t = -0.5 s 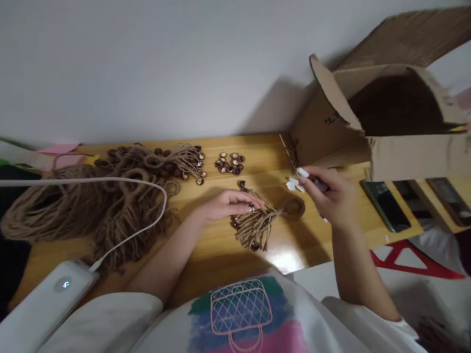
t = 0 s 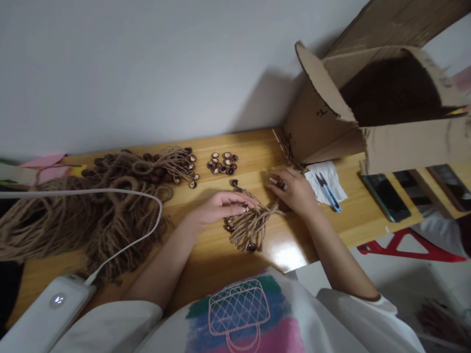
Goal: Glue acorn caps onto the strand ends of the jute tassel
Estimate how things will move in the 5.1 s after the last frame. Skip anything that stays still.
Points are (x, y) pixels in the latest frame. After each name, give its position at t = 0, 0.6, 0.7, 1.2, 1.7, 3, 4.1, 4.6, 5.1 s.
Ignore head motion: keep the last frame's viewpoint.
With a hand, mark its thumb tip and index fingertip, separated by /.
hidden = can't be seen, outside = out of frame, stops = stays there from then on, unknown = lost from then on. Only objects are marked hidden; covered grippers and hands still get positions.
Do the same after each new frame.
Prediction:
B-7000 glue tube: (303, 184) (294, 187) (296, 188) (314, 198) (316, 201) (303, 222) (292, 203) (289, 204) (285, 205)
right hand: (269, 184)/(268, 174) (280, 189)/(288, 172) (283, 190)/(290, 173) (308, 198)/(314, 190) (309, 204)/(314, 194) (317, 207)/(308, 206) (299, 183)/(286, 189) unknown

